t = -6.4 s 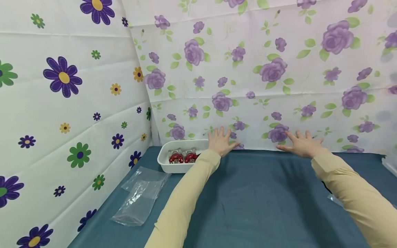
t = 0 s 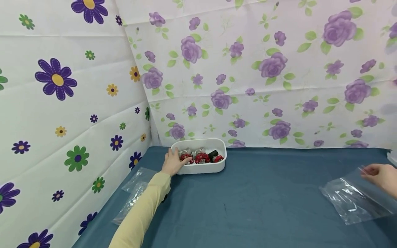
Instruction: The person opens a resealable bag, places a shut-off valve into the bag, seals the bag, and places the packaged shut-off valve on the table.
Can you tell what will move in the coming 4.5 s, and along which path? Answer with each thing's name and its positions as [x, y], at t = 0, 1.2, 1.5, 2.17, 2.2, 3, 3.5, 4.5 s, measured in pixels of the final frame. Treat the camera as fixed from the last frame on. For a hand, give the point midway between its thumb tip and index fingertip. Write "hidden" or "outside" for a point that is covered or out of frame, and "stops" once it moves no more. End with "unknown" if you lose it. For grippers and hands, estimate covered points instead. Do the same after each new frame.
white plastic tub: [198, 156] [213, 159] [217, 159] [226, 159] [226, 159] [242, 160] [247, 161] [262, 161]
clear resealable bag: hidden [333, 187] [327, 184] [312, 175] [312, 175] [300, 174] [297, 176] [290, 177]
steel shut-off valve with red handwheel: [200, 156] [215, 159] [219, 159] [228, 159] [228, 159] [243, 161] [249, 161] [262, 161]
left hand: [182, 152] [195, 153] unknown

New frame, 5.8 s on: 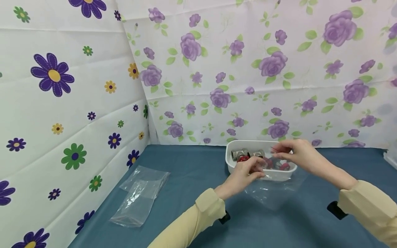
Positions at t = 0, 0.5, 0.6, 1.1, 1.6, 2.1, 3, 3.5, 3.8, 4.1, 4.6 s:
clear resealable bag: [274, 182] [264, 179] [263, 180] [263, 177] [264, 178] [265, 179] [269, 184] [270, 186] stops
left hand: [261, 169] [254, 165] [253, 164] [250, 161] [258, 157] [265, 156] [263, 159] [262, 160] [263, 162] [265, 164] [269, 173]
right hand: [269, 153] [276, 156] [278, 157] [275, 158] [274, 158] [273, 161] [272, 164] stops

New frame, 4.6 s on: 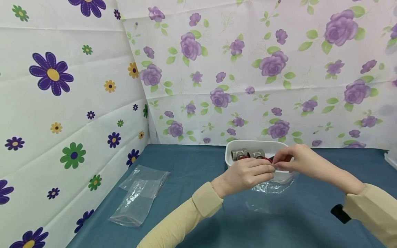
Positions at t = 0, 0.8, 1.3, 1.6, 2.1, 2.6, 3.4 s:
clear resealable bag: [270, 189] [276, 188] [274, 183] [274, 181] [269, 189] [270, 189] [267, 188]
left hand: [269, 173] [267, 175] [268, 183] [272, 187] [266, 173] [253, 160] [258, 171]
right hand: [270, 165] [272, 159] [269, 155] [267, 151] [267, 157] [269, 159] [263, 158]

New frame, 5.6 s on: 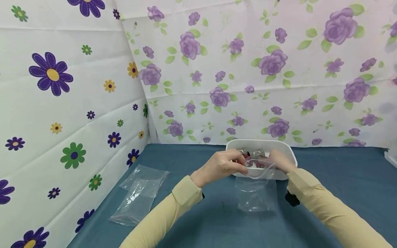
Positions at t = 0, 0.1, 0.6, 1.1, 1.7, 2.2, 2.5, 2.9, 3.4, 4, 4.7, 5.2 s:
steel shut-off valve with red handwheel: [260, 157] [260, 157] [260, 157] [261, 154] [259, 151] [259, 150] [262, 139] [266, 136] [271, 136] [274, 139] [274, 148] [272, 157]
left hand: [242, 170] [242, 171] [242, 177] [242, 178] [243, 178] [244, 178] [245, 177] [246, 175] [247, 173] stops

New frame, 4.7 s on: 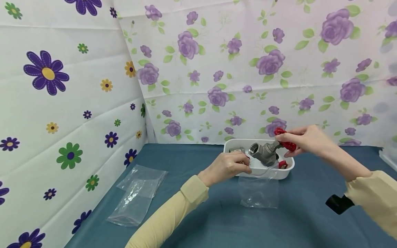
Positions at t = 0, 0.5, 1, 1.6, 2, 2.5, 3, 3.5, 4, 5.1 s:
clear resealable bag: [259, 187] [257, 188] [257, 188] [258, 188] [260, 190] [262, 196] [264, 199] stops
steel shut-off valve with red handwheel: [272, 147] [270, 157] [269, 164] [265, 170] [264, 178] [265, 187] [266, 192] [266, 193] [266, 194] [267, 197]
left hand: [246, 170] [247, 170] [251, 175] [251, 175] [252, 177] [253, 183] [255, 187] [255, 185] [255, 186] [254, 182]
right hand: [274, 136] [270, 144] [264, 153] [257, 165] [257, 172] [256, 180] [257, 187] [263, 180] [267, 182] [277, 179]

